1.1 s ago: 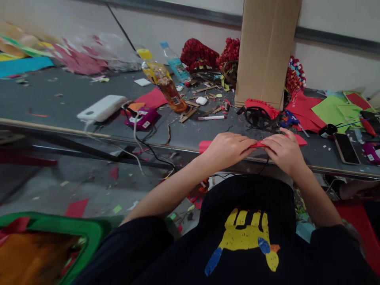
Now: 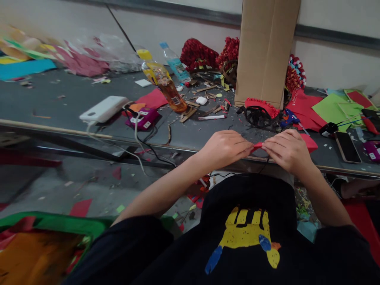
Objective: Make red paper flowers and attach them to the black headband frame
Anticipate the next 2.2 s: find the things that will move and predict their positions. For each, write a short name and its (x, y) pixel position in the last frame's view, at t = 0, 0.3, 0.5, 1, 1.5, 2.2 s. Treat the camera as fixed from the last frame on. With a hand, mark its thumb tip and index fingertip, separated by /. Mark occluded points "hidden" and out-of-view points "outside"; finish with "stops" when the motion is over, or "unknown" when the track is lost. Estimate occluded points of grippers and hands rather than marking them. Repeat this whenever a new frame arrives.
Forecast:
creased red paper sheet: (258, 146) (256, 145) (256, 145) (263, 144) (241, 147) (246, 148)
left hand: (251, 149)/(250, 149) (234, 148)/(235, 149) (220, 145)/(220, 146) (259, 147)/(258, 145) (229, 139)/(233, 141) (240, 139)/(236, 142)
right hand: (264, 148)/(261, 148) (272, 147)/(268, 146) (278, 145)/(274, 144) (264, 145)/(261, 144) (299, 138)/(296, 137) (269, 144)/(263, 143)

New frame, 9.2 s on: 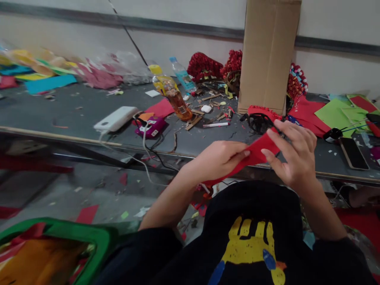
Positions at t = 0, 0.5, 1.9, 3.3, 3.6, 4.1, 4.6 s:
creased red paper sheet: (248, 157) (250, 170) (267, 169) (242, 165) (258, 159) (252, 159) (260, 159)
left hand: (250, 152)/(243, 162) (244, 166)/(236, 174) (264, 168)/(259, 168) (243, 144)/(242, 134) (262, 178)/(253, 140) unknown
right hand: (266, 152)/(261, 135) (278, 157)/(276, 160) (273, 169)/(269, 169) (254, 167)/(251, 172) (257, 165)/(257, 167) (279, 152)/(275, 150) (281, 157)/(281, 153)

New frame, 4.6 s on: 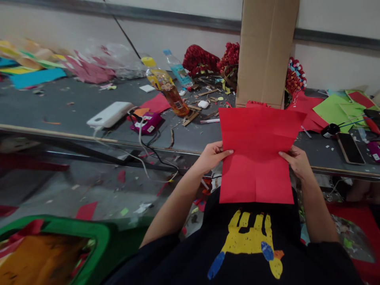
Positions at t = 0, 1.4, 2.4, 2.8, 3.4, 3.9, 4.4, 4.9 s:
creased red paper sheet: (258, 154) (263, 162) (278, 172) (258, 172) (230, 135) stops
left hand: (236, 151)/(236, 147) (251, 156)/(253, 159) (223, 160)/(224, 160) (244, 165)/(242, 167) (213, 132)/(214, 135) (210, 131)/(212, 133) stops
right hand: (279, 152)/(279, 148) (293, 158)/(283, 156) (289, 165)/(286, 166) (275, 165)/(272, 166) (315, 134)/(292, 130) (300, 140)/(295, 131) stops

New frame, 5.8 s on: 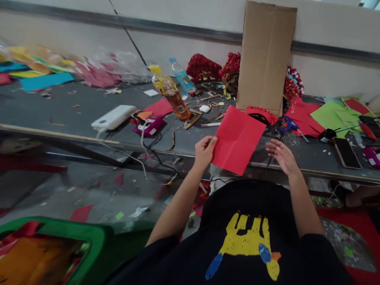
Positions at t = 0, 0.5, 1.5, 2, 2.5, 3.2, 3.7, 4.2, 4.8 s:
creased red paper sheet: (238, 140) (254, 148) (256, 153) (258, 156) (260, 155) (264, 171) (261, 185) (263, 184) (237, 182)
left hand: (217, 137)/(217, 141) (239, 152)/(231, 137) (215, 148)/(216, 147) (224, 156)/(222, 150) (234, 161)/(230, 155) (218, 155)/(220, 159) (259, 176)/(262, 167) (258, 169)/(257, 173) (235, 170)/(235, 174)
right hand: (276, 147)/(272, 141) (265, 157)/(264, 160) (299, 155)/(300, 153) (299, 158)/(301, 155) (297, 161)/(299, 157) (305, 161)/(305, 161) (296, 165)/(290, 169) (272, 165)/(270, 162) (289, 167)/(291, 171)

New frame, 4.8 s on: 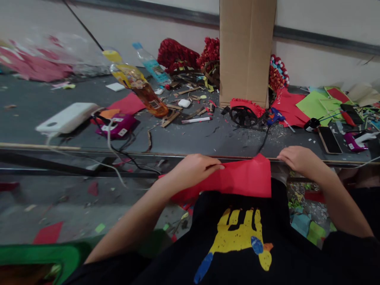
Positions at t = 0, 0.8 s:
right hand: (277, 158)/(279, 162) (275, 148)/(273, 157)

